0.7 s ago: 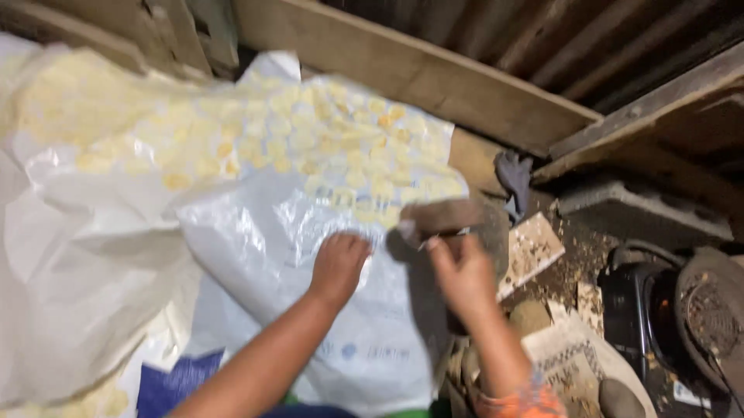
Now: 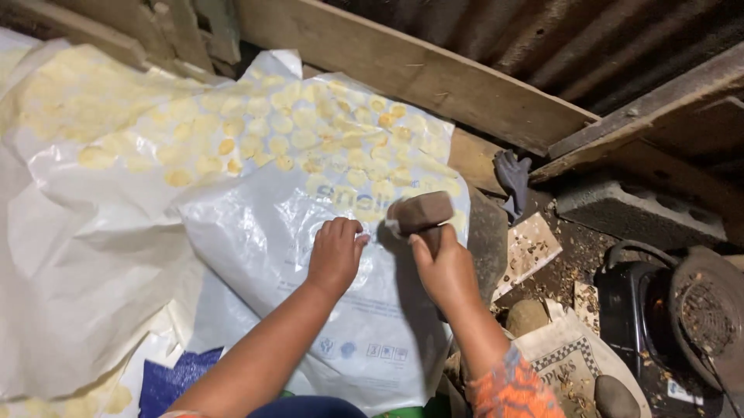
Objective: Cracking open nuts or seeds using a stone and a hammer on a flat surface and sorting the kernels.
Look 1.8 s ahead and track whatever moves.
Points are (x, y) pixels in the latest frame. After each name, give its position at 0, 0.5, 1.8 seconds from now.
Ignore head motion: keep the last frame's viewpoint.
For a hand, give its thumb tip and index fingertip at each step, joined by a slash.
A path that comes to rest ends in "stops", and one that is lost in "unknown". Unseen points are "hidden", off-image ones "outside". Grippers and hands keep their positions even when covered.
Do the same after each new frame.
hammer with a block head: (422, 216) (444, 196) (395, 262)
left hand: (369, 238)/(359, 232) (365, 240)/(366, 214) (348, 239)/(327, 205)
right hand: (413, 241)/(436, 237) (426, 227)/(447, 232) (392, 288)/(411, 276)

